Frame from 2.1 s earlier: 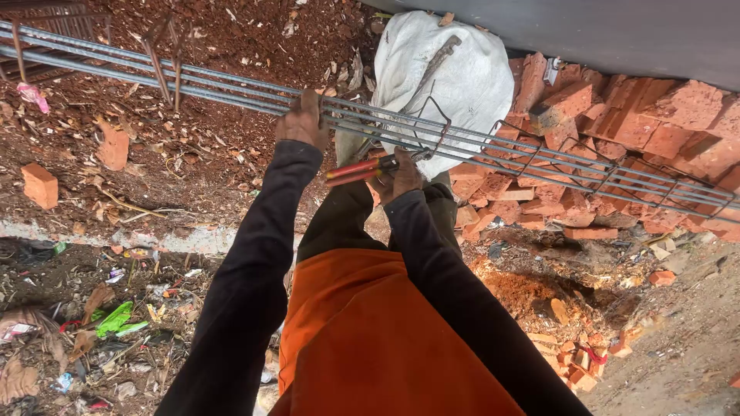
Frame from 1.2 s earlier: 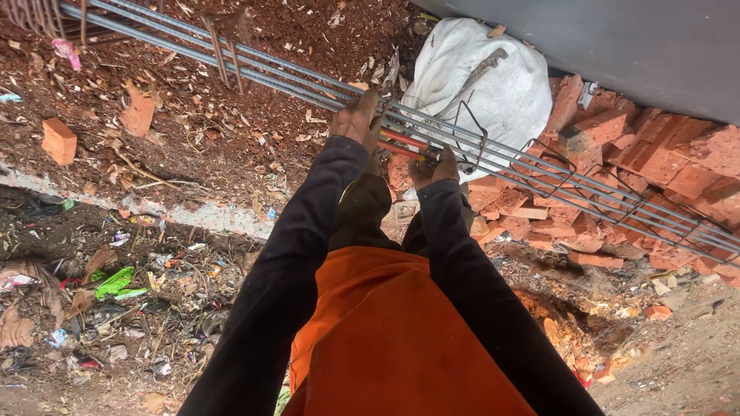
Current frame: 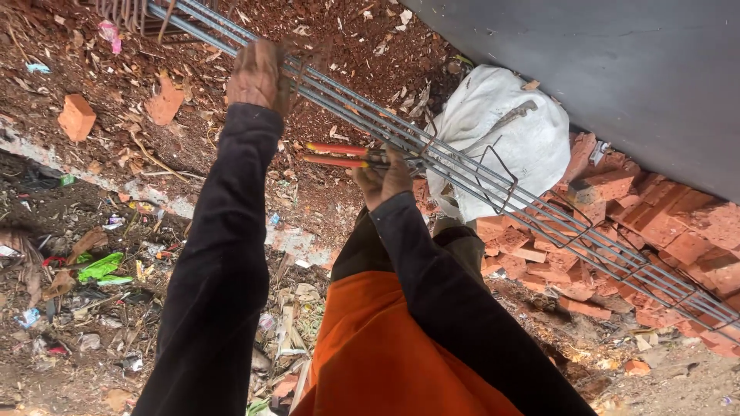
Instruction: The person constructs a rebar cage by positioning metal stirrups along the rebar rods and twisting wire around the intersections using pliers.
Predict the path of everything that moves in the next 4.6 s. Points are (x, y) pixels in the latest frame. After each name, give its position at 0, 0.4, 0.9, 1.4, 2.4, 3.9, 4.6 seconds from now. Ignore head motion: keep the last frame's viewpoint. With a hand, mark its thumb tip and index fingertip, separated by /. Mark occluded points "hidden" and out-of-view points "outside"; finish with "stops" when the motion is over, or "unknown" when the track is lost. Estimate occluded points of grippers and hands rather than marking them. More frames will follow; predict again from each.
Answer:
red-handled pliers: (349, 156) (348, 137) (343, 123) (354, 122) (353, 117) (454, 228) (601, 300)
metal stirrup: (303, 72) (303, 73) (307, 61) (307, 69) (312, 71) (326, 61) (326, 61)
metal stirrup: (255, 49) (231, 37) (229, 9) stops
left hand: (277, 64)/(266, 54) (271, 58)/(268, 53) (299, 68)/(295, 58) (303, 74)/(297, 61) (311, 76)/(310, 64) (452, 187)/(446, 173) (583, 278)/(580, 273)
right hand: (389, 142)/(382, 155) (387, 133)/(376, 141) (384, 121)/(371, 126) (395, 126)/(381, 131) (393, 120)/(383, 123) (482, 187)/(472, 188) (593, 297)/(592, 293)

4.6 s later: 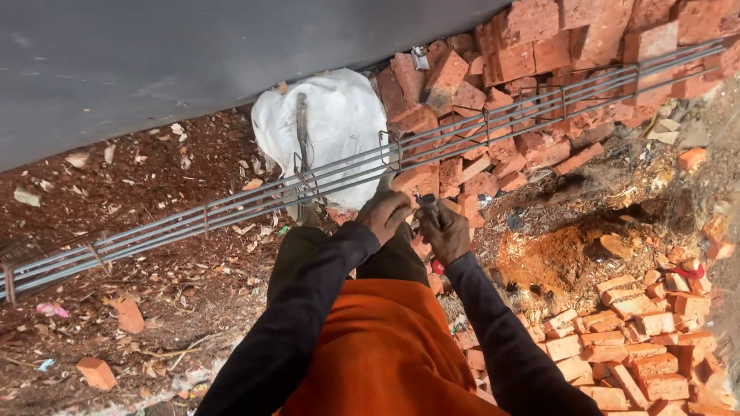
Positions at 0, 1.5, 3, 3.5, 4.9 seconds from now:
red-handled pliers: (430, 214) (400, 168) (404, 196) (410, 192) (389, 197)
metal stirrup: (391, 153) (374, 153) (368, 141) (376, 137) (384, 133)
left hand: (407, 210)/(406, 206) (372, 189)/(368, 184) (373, 181)/(384, 155) (384, 174)/(387, 159) (387, 179)/(386, 169)
right hand: (421, 219)/(420, 215) (393, 174)/(401, 181) (389, 176)/(388, 183) (394, 179)/(389, 181) (396, 167)/(390, 172)

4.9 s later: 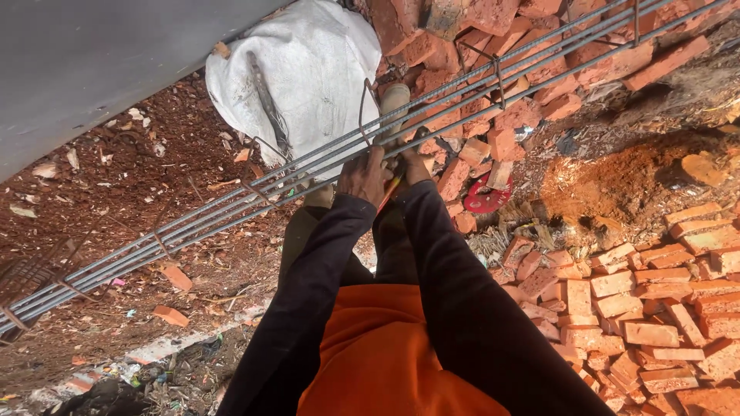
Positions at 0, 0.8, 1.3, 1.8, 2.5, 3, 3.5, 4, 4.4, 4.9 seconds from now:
red-handled pliers: (395, 179) (404, 142) (404, 163) (457, 174) (448, 125) (476, 174) (418, 153) (416, 154) (403, 182) (391, 193)
metal stirrup: (367, 113) (359, 112) (355, 118) (358, 114) (366, 106) (366, 103) (370, 98) (362, 100) stops
left hand: (386, 165)/(382, 154) (383, 160)/(379, 146) (377, 165)/(386, 139) (378, 161)/(385, 137) (378, 159)/(393, 136) (377, 152)/(388, 131) (380, 153)/(388, 127) (377, 154)/(387, 125) (379, 157)/(399, 128) (379, 152)/(398, 127)
right hand: (398, 139)/(393, 146) (396, 138)/(404, 134) (399, 173)/(410, 165) (470, 139)/(457, 143) (502, 102)/(479, 99) (484, 138)/(480, 146) (400, 149)/(412, 142) (401, 158)/(411, 154) (389, 159)/(391, 160) (402, 149)/(395, 161)

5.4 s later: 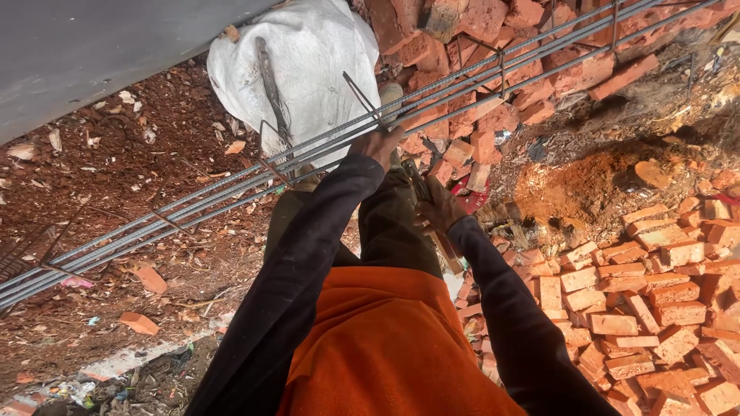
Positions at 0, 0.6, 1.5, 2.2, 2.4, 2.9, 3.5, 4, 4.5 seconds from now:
red-handled pliers: (423, 199) (413, 179) (414, 181) (410, 182) (423, 163) (426, 157) (417, 195) (425, 185) (423, 156)
metal stirrup: (364, 102) (369, 96) (372, 97) (366, 99) (366, 108) (366, 102) (369, 102) (376, 112) (376, 112)
left hand: (382, 151)/(400, 130) (381, 149)/(398, 122) (379, 153)/(395, 121) (379, 151)/(390, 135) (373, 152)/(389, 128) (380, 145)/(390, 129) (372, 163)/(385, 136) (234, 258)/(231, 243) (238, 312)/(227, 301)
right hand: (421, 204)/(423, 187) (417, 191)/(417, 174) (396, 193)/(413, 178) (406, 203)/(418, 199) (439, 184)/(445, 169) (445, 183)/(454, 159) (414, 201)/(426, 202) (430, 185)/(429, 194) (427, 180)/(432, 181)

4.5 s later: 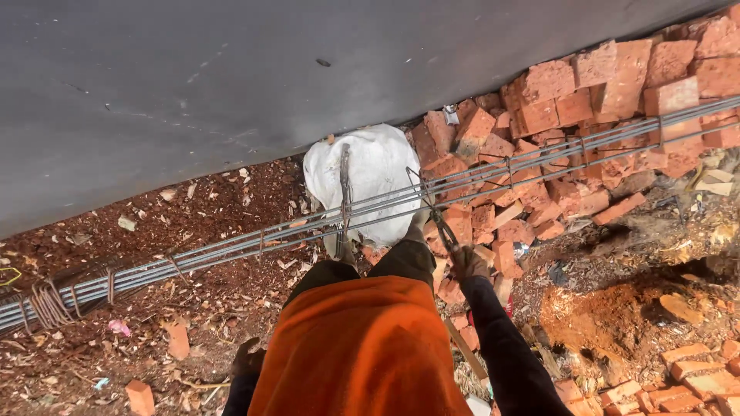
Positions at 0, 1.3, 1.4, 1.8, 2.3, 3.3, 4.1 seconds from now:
red-handled pliers: (446, 235) (435, 250) (433, 249) (434, 250) (438, 247) (430, 249) (421, 277)
left hand: (263, 346)/(257, 334) (261, 344)/(253, 331) (257, 352)/(248, 339) (258, 367)/(267, 358) (272, 378)/(266, 366) (274, 380)/(266, 368) (306, 398)/(300, 390)
right hand: (448, 253)/(453, 258) (436, 263)/(443, 265) (438, 258)/(438, 266) (438, 254)/(434, 266) (436, 267)/(445, 266) (440, 251)/(428, 269) (423, 275)/(421, 288)

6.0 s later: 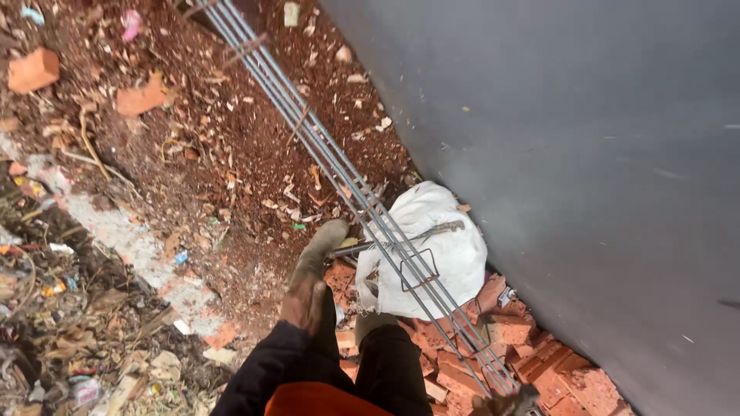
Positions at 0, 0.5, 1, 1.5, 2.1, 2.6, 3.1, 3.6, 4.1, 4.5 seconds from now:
red-handled pliers: (520, 401) (395, 351) outside outside outside outside outside outside outside outside
left hand: (316, 281)/(316, 280) (363, 328)/(359, 320) (275, 254)/(276, 242) (340, 242)/(347, 236) outside outside outside outside outside outside
right hand: (472, 389)/(476, 374) (374, 335)/(372, 329) (541, 339)/(527, 359) (562, 407)/(552, 402) outside outside outside outside outside outside

